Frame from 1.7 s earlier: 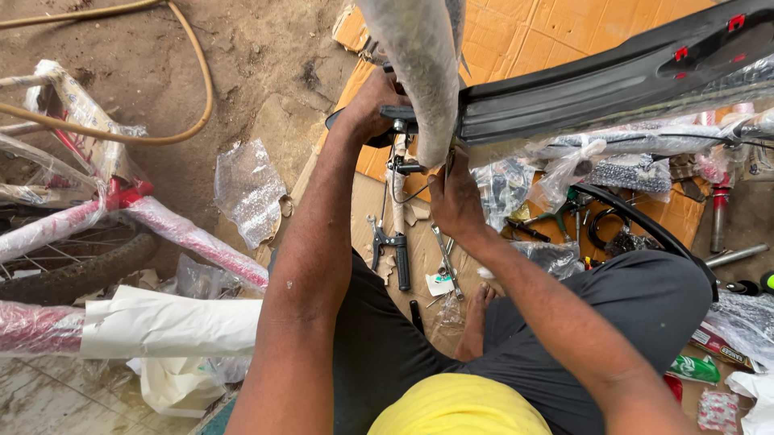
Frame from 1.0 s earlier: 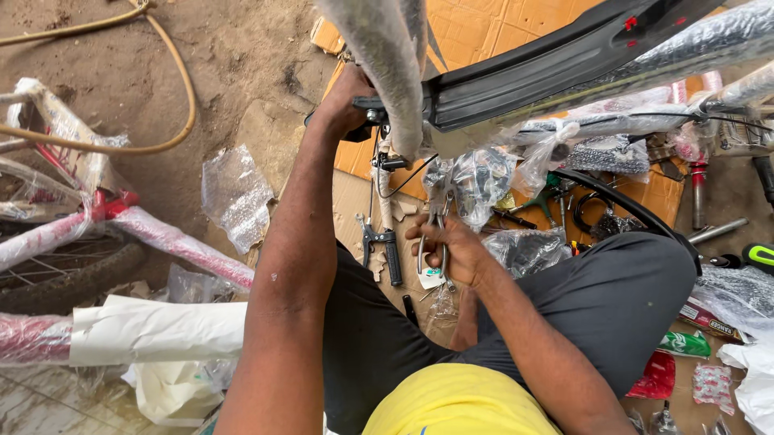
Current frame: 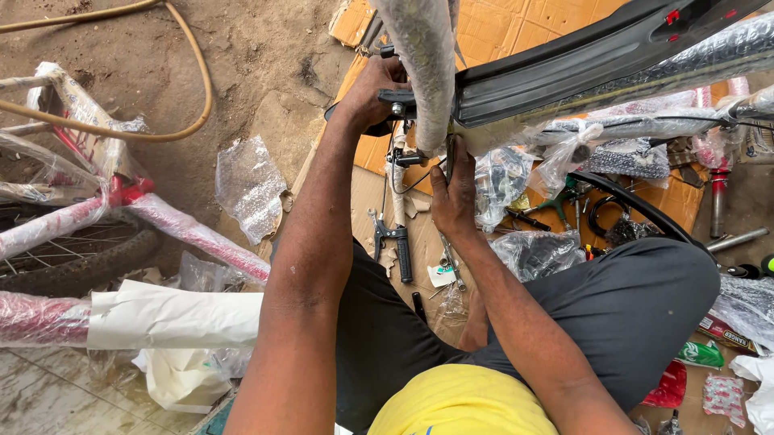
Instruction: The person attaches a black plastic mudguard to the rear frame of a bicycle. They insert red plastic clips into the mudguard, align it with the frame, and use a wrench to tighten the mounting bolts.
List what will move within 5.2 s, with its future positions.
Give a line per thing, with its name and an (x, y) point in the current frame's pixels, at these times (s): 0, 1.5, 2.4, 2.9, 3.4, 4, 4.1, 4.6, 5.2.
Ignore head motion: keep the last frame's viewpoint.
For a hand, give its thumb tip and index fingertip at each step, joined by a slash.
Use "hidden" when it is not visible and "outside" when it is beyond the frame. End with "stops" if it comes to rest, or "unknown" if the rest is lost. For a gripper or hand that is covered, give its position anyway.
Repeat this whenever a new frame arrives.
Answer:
metal pliers: (451, 157) (446, 158) (451, 169) (452, 160) (451, 159) (451, 150) (448, 156) (446, 157) (440, 169)
right hand: (435, 168)/(460, 138) (430, 173)/(440, 149) (445, 189)/(451, 143) (444, 187)/(447, 146) (445, 178)/(448, 134) (445, 168)/(453, 129) (445, 170)/(451, 137) (444, 172)/(449, 138) (425, 193)/(414, 192)

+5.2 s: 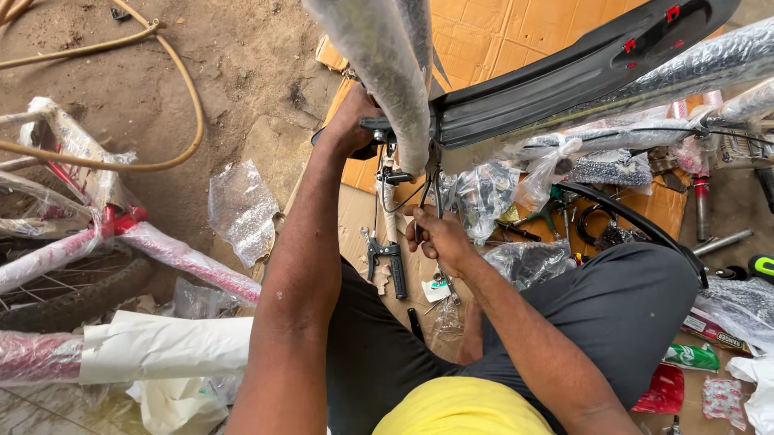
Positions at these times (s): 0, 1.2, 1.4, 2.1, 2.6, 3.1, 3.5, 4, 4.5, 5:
metal pliers: (432, 188) (438, 184) (438, 187) (440, 187) (432, 184) (435, 187) (441, 178) (444, 176) (446, 185) (444, 189)
black plastic mudguard: (544, 92) (545, 94) (548, 102) (552, 96) (544, 99) (546, 99) (550, 98) (543, 85) (548, 102) (554, 110)
right hand: (418, 213)/(407, 211) (422, 213)/(428, 180) (420, 215)/(434, 180) (424, 213)/(431, 189) (428, 207)/(434, 161) (431, 214)/(434, 165) (430, 219)/(430, 192) (434, 217)/(438, 198) (431, 224)/(436, 201) (432, 224)/(435, 193)

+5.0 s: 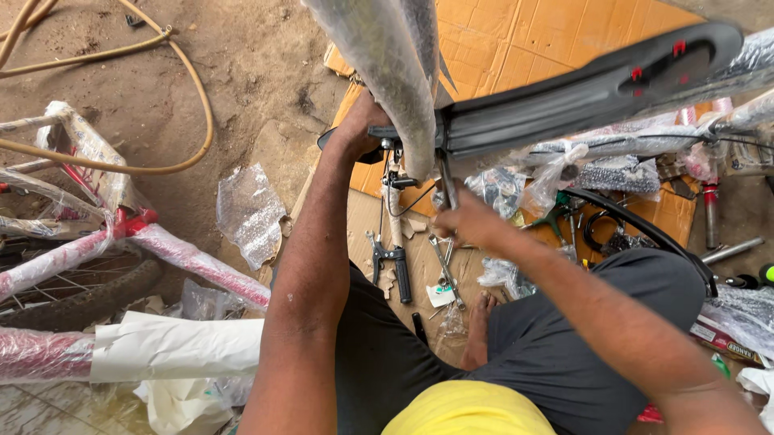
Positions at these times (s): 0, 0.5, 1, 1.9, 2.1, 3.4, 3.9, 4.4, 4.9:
black plastic mudguard: (556, 108) (557, 104) (548, 106) (549, 91) (553, 101) (552, 114) stops
left hand: (414, 120)/(406, 98) (416, 116)/(409, 99) (412, 118)/(406, 87) (409, 117)/(404, 97) (412, 117)/(407, 93) (414, 120)/(400, 77) (410, 122)/(401, 85) (406, 119)/(402, 93) (402, 123)/(397, 88)
right hand: (434, 222)/(437, 191) (430, 216)/(436, 183) (427, 218)/(432, 179) (433, 210)/(437, 194) (420, 201)/(429, 172) (426, 208)/(433, 185) (421, 202)/(428, 180) stops

